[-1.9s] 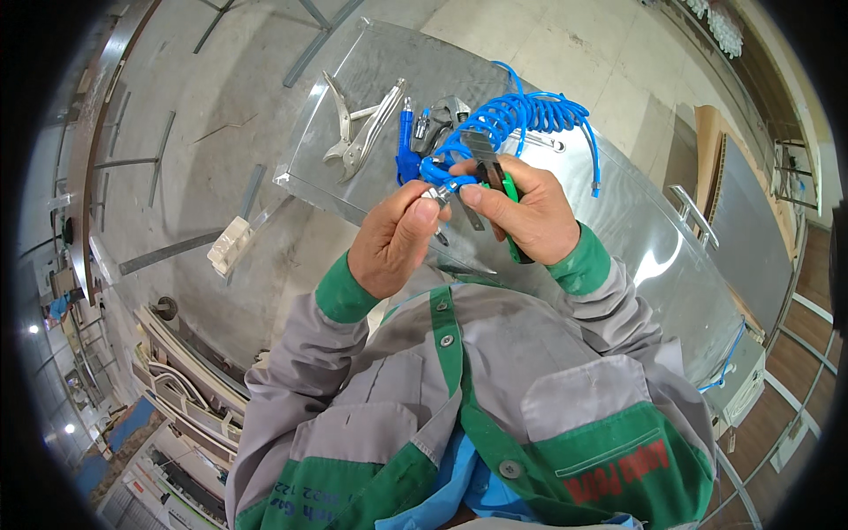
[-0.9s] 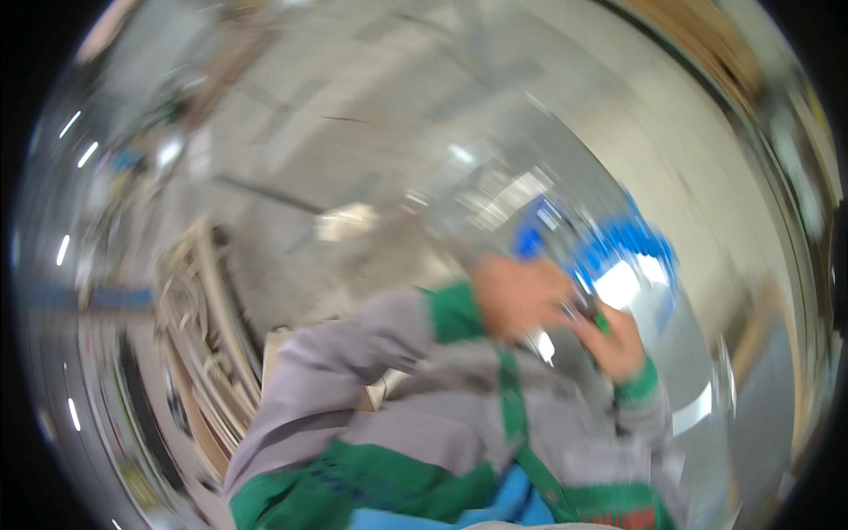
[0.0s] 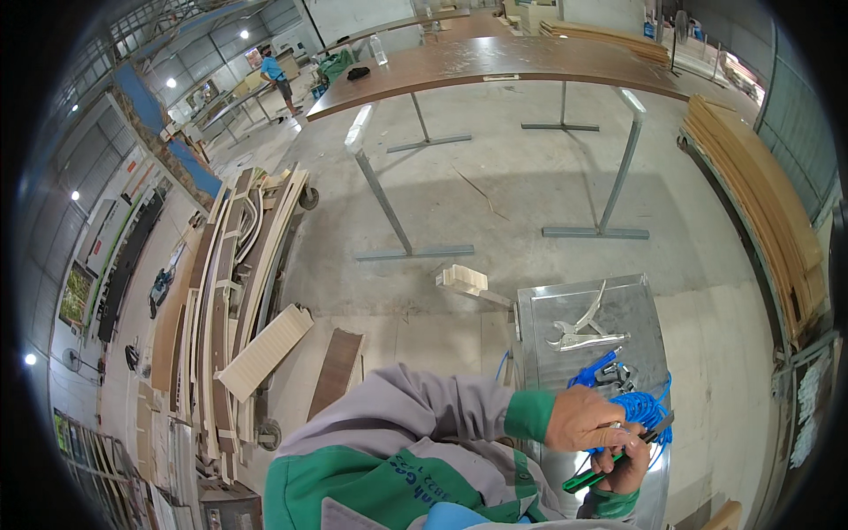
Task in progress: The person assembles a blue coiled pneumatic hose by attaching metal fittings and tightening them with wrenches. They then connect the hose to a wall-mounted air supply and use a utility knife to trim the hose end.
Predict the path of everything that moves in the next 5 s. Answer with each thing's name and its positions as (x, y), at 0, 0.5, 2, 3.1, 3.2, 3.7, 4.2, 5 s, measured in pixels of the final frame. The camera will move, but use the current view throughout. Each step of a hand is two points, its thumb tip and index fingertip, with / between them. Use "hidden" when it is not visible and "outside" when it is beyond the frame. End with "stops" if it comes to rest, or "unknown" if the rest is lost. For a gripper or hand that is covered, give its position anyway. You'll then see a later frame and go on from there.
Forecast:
blue coiled pneumatic hose: (641, 408) (647, 410) (664, 420) (653, 412) stops
green and black utility knife: (612, 458) (630, 446) (593, 449) (572, 445) (572, 445) (602, 472) (584, 455) (591, 449)
metal quick-connect fitting: (613, 427) (601, 416) (599, 430) (571, 427) (571, 427) (581, 425) (579, 434) (578, 434)
left hand: (621, 441)/(610, 435) (594, 426)/(599, 418) (600, 426)/(580, 445) (570, 424)/(558, 447) (571, 424)/(557, 446) (580, 423)/(567, 444) (576, 443)/(564, 448) (578, 432)/(561, 453)
right hand: (635, 438)/(624, 448) (632, 429)/(625, 428) (590, 441)/(599, 440) (564, 443)/(576, 446) (568, 440)/(580, 444) (595, 457)/(600, 464) (575, 451)/(591, 449) (590, 446)/(598, 448)

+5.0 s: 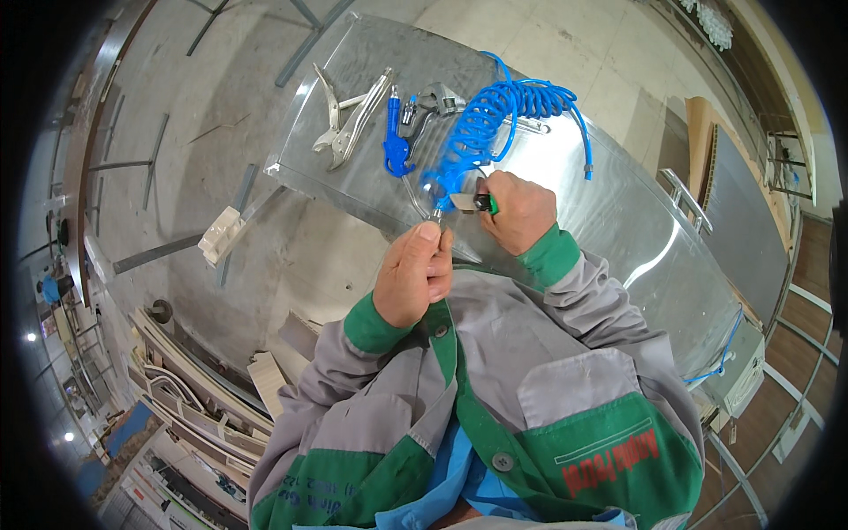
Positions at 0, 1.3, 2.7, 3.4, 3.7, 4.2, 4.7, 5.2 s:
green and black utility knife: (481, 203) (482, 215) (475, 234) (467, 226) (468, 232) (506, 216) (484, 216) (486, 232)
left hand: (429, 222)/(446, 254) (425, 231)/(435, 261) (434, 232)/(444, 261) (426, 231)/(449, 258) (431, 235)/(443, 252) (426, 227)/(439, 265) (440, 233)/(426, 216) (448, 249)/(424, 230)
right hand: (477, 200)/(486, 194) (470, 218)/(480, 208) (455, 240)/(467, 226) (455, 224)/(462, 210) (448, 232)/(455, 230) (470, 216)/(460, 195) (455, 221)/(451, 211) (463, 241)/(457, 232)

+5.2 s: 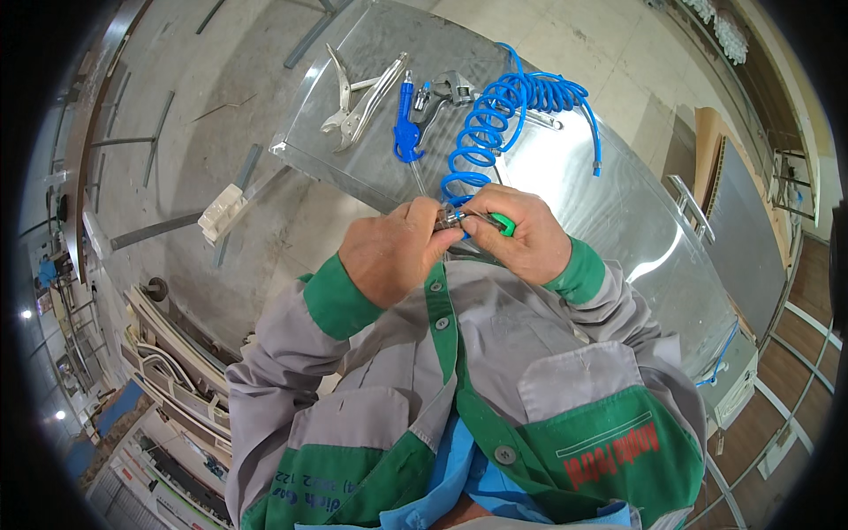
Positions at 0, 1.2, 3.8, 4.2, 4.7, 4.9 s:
blue coiled pneumatic hose: (506, 97) (515, 95) (476, 151) (419, 116) (452, 78) (451, 73)
green and black utility knife: (496, 223) (632, 150) (713, 260) (691, 225) (629, 199) (626, 203)
metal quick-connect fitting: (447, 220) (411, 181) hidden hidden hidden hidden
left hand: (456, 237)/(433, 217) (437, 190)/(429, 178) (162, 158)/(162, 168) (305, 132)/(299, 118) (572, 176)/(578, 145) (564, 154)/(552, 138)
right hand: (472, 230)/(466, 221) (606, 139)/(605, 149) (724, 224)/(723, 229) (687, 197)/(686, 202) (597, 186)/(598, 185) (591, 179)/(599, 158)

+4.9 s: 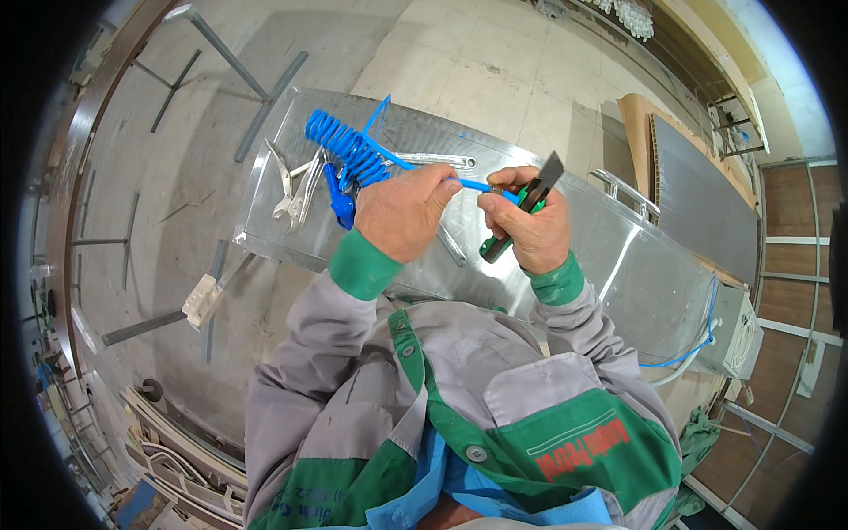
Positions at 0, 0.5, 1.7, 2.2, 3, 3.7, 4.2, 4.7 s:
blue coiled pneumatic hose: (352, 148) (341, 148) (367, 154) (367, 160) (381, 157) (374, 153) (362, 163) (357, 166)
green and black utility knife: (525, 207) (493, 205) (439, 231) (431, 233) (456, 248) hidden hidden hidden
metal quick-connect fitting: hidden (386, 212) (357, 257) (357, 261) (354, 281) (346, 264) (338, 263) (327, 274)
left hand: (457, 185)/(449, 176) (412, 212)/(407, 176) (363, 268)/(365, 243) (359, 265)/(362, 252) (373, 275)/(374, 276) (365, 258)/(365, 256) (358, 262)/(358, 261) (351, 272)/(347, 266)
right hand: (486, 197)/(491, 177) (468, 202)/(455, 181) (409, 244)/(401, 233) (405, 253)/(402, 244) (429, 254)/(425, 243) (390, 269)/(375, 237) (377, 272)/(382, 256) (376, 273)/(371, 253)

